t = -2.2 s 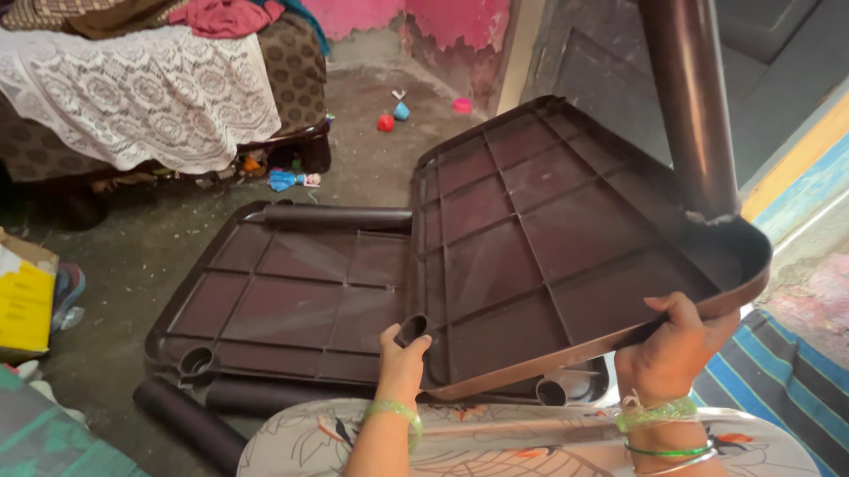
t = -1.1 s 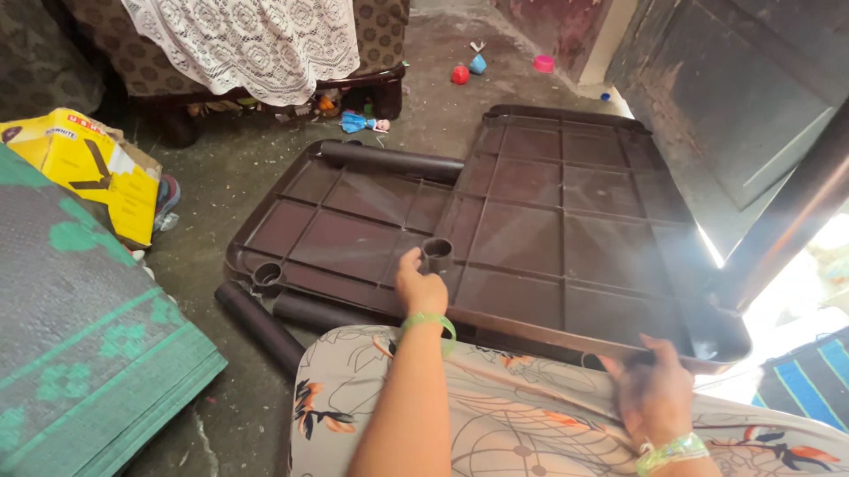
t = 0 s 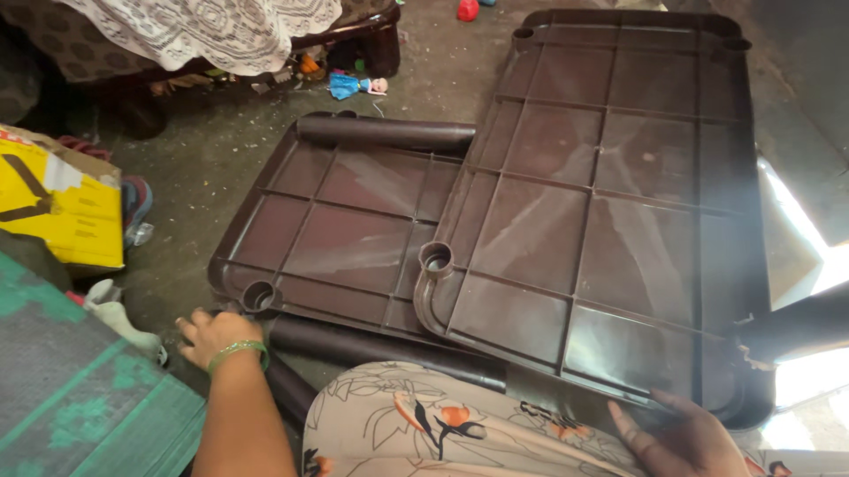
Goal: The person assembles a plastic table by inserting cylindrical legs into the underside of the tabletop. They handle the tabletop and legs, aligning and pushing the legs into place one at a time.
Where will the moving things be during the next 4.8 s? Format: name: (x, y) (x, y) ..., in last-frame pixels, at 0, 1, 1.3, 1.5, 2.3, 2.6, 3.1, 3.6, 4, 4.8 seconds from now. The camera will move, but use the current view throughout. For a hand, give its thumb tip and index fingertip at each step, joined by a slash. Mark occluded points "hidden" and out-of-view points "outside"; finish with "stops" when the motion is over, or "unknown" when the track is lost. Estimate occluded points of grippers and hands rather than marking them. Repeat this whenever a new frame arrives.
brown plastic tabletop with attached leg: (593, 205) (601, 181) (601, 181) (601, 181) (601, 181) (601, 181) (601, 181) (605, 182) (603, 182) (620, 183)
small clear plastic scrap: hidden (303, 225) (400, 225) (429, 233) (538, 307) (565, 322) (576, 314) (573, 326) (580, 325) (590, 325)
left hand: (245, 321)/(229, 319) (288, 236)/(288, 227) (393, 210)/(393, 203) (419, 234)/(416, 225) (529, 308)/(524, 291) (559, 315)/(551, 306) (418, 284)/(395, 268) (458, 266)/(415, 266) (425, 274)/(409, 264) (469, 270)/(452, 257)
right hand: (656, 391)/(649, 391) (643, 323)/(614, 304) (633, 318)/(611, 301) (619, 318)/(603, 300) (582, 334)/(581, 300) (577, 339)/(565, 325) (586, 329)/(579, 323) (579, 338)/(567, 326) (586, 333)/(574, 320) (593, 326)/(582, 318)

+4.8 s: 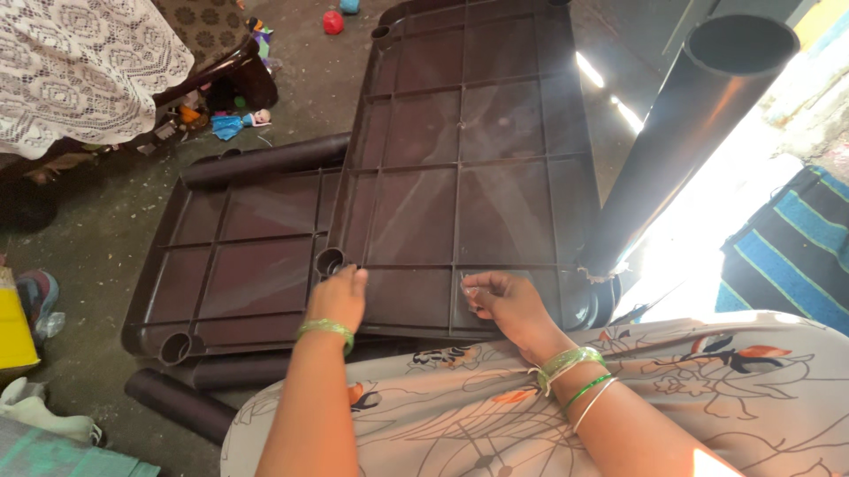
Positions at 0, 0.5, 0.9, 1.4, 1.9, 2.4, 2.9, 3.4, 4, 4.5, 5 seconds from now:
brown plastic tabletop with attached leg: (459, 162) (458, 162) (458, 162) (452, 171) (462, 174) (478, 173) (484, 169) stops
brown cylindrical table leg: (192, 411) (192, 411) (192, 411) (192, 411) (192, 411) (192, 411) (192, 411) (117, 394) (361, 306) (365, 320) (363, 323)
small clear plastic scrap: (470, 291) (469, 286) (470, 289) (455, 294) (508, 284) (551, 257) (508, 281) (485, 289) (504, 259) (480, 251) (474, 264)
left hand: (360, 274)/(348, 266) (376, 291)/(342, 293) (348, 286)/(319, 290) (322, 298)/(293, 287) (354, 324)/(347, 309) (424, 345)/(409, 335) (208, 395)/(153, 419) (180, 388)/(103, 415) (371, 332)/(374, 277) (368, 345)/(376, 286) (368, 347)/(378, 291)
right hand: (470, 292)/(464, 287) (472, 289)/(464, 284) (471, 290)/(466, 286) (449, 342)/(450, 303) (519, 341)/(501, 293) (558, 290)/(552, 266) (512, 288)/(508, 277) (491, 291)/(485, 276) (508, 266)/(503, 253) (496, 293)/(471, 253) (491, 280)/(472, 245)

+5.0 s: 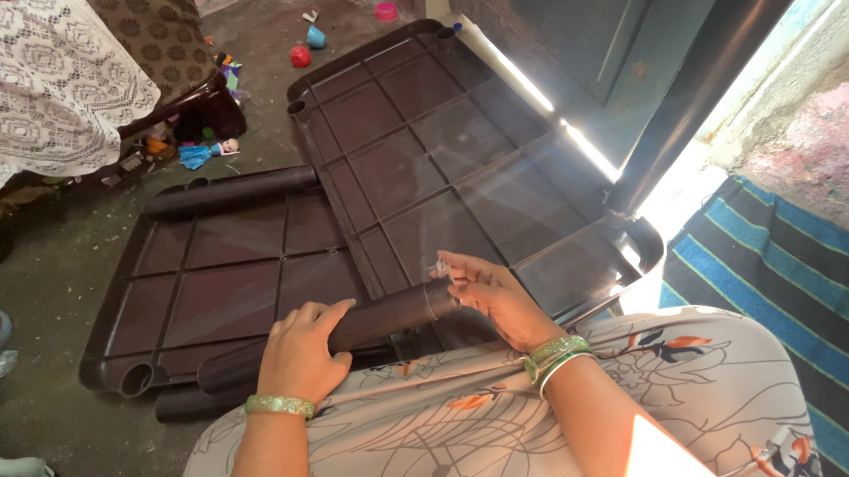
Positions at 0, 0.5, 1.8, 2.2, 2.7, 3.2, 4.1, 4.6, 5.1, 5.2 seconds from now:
brown cylindrical table leg: (337, 333) (328, 338) (242, 259) (306, 230) (295, 240) (272, 229) (286, 238) (321, 236) (308, 257) (294, 267)
small clear plastic scrap: (442, 272) (445, 290) (405, 328) (412, 329) (411, 325) (407, 330) (411, 332) hidden hidden hidden
left hand: (342, 356)/(351, 301) (334, 354)/(353, 301) (310, 289)/(315, 279) (357, 279)/(363, 256) (352, 297)/(369, 264) (333, 281)/(350, 254) (343, 281)/(359, 255) (366, 298)/(372, 263) (352, 309)/(367, 292) (356, 326)/(367, 309)
right hand: (457, 285)/(439, 255) (444, 282)/(436, 266) (395, 354)/(396, 311) (396, 354)/(403, 308) (394, 355)/(402, 311) (395, 352)/(403, 316) (392, 362)/(400, 309) (391, 361)/(401, 304) (389, 359)/(397, 298) (389, 360)/(397, 298)

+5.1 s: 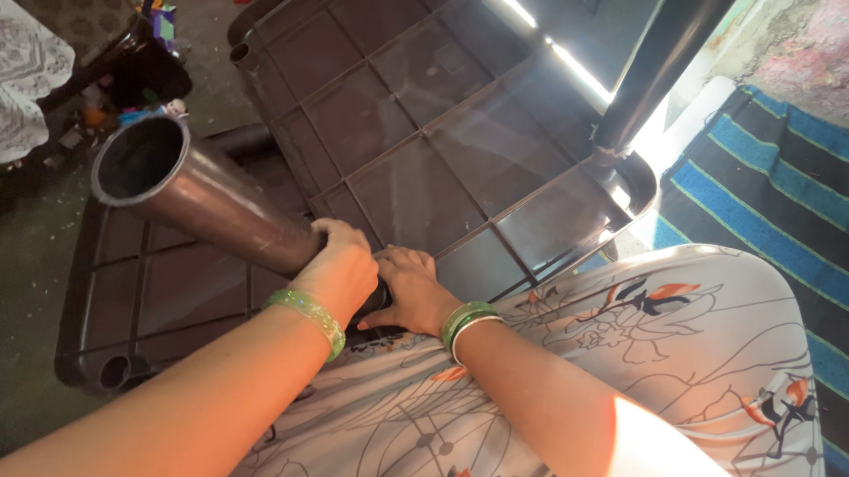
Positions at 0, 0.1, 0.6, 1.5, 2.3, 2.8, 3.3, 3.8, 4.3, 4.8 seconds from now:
brown plastic tabletop with attached leg: (423, 131) (419, 132) (418, 136) (437, 140) (437, 113) (428, 108) (434, 124) (434, 118) (429, 131) (431, 132)
brown cylindrical table leg: (259, 235) (246, 245) (264, 240) (253, 192) (266, 320) (245, 306) (225, 271) (234, 304) (210, 279) (228, 303)
left hand: (317, 284)/(333, 264) (325, 300)/(337, 281) (299, 287)/(326, 276) (335, 259)/(343, 232) (353, 310)/(353, 296) (359, 298)/(369, 254) (345, 277)/(346, 251) (337, 303)/(340, 297) (354, 281)/(354, 257) (355, 301)/(356, 283)
right hand: (363, 330)/(367, 267) (363, 331)/(367, 266) (413, 254)/(435, 216) (549, 227)/(562, 226) (541, 219)/(562, 197) (535, 219)/(557, 200) (523, 226)/(548, 212) (527, 228)/(550, 208) (517, 233)/(543, 214) (522, 235)/(543, 214)

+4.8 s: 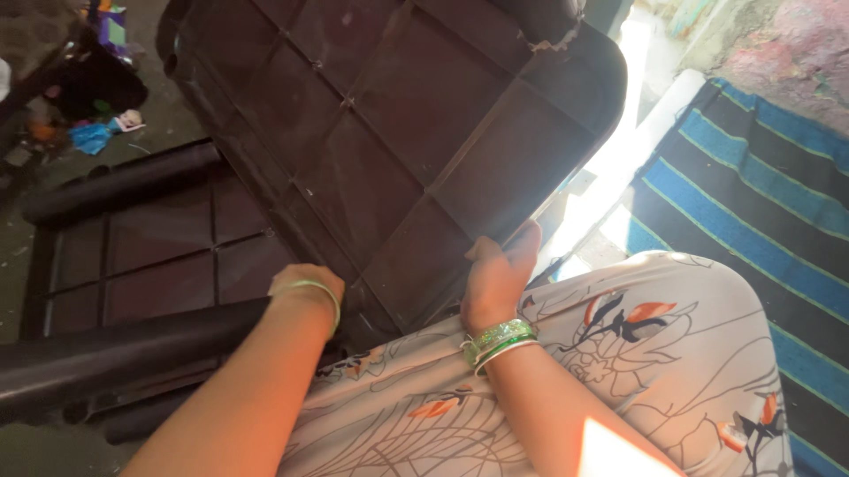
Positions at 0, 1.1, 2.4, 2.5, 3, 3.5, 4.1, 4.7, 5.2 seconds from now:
brown plastic tabletop with attached leg: (382, 133) (378, 135) (361, 133) (361, 128) (336, 160) stops
brown cylindrical table leg: (166, 348) (179, 326) (181, 243) (177, 227) (125, 308) stops
left hand: (315, 325)/(316, 304) (319, 304)/(320, 288) (335, 295)/(327, 289) (330, 294)/(329, 284) (130, 321)/(157, 307) (204, 275)/(244, 267) (214, 277)/(251, 275) (160, 334)/(160, 326) (213, 412)/(208, 404)
right hand: (477, 244)/(499, 219) (465, 252)/(485, 230) (464, 265)/(494, 255) (464, 264)/(506, 256) (362, 281)/(346, 232) (286, 237)/(281, 223) (287, 232)/(288, 221) (294, 323)/(310, 283) (277, 348)/(291, 305)

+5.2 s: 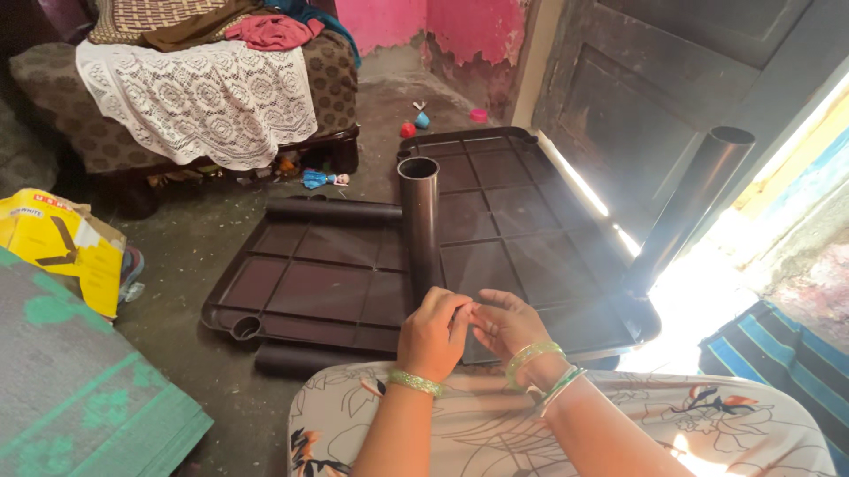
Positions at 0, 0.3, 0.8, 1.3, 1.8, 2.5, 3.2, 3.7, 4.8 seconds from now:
brown plastic tabletop with attached leg: (500, 238) (500, 238) (500, 238) (500, 238) (508, 238) (514, 234) (442, 236) stops
brown cylindrical table leg: (422, 238) (422, 238) (422, 238) (422, 238) (421, 251) (467, 221) (500, 226) (527, 233) (615, 212)
left hand: (467, 305)/(465, 301) (436, 294)/(433, 291) (269, 315)/(269, 316) (286, 312)/(255, 318) (406, 282)/(399, 291) (442, 293)/(441, 299) (455, 313)/(443, 322) (475, 324)/(459, 335) (448, 295)/(436, 307)
right hand: (478, 304)/(481, 291) (466, 302)/(462, 283) (452, 251)/(460, 222) (557, 336)/(599, 318) (566, 349)/(579, 352) (608, 336)/(615, 337) (598, 307)/(600, 290) (591, 322)/(590, 307) (626, 333)/(627, 296)

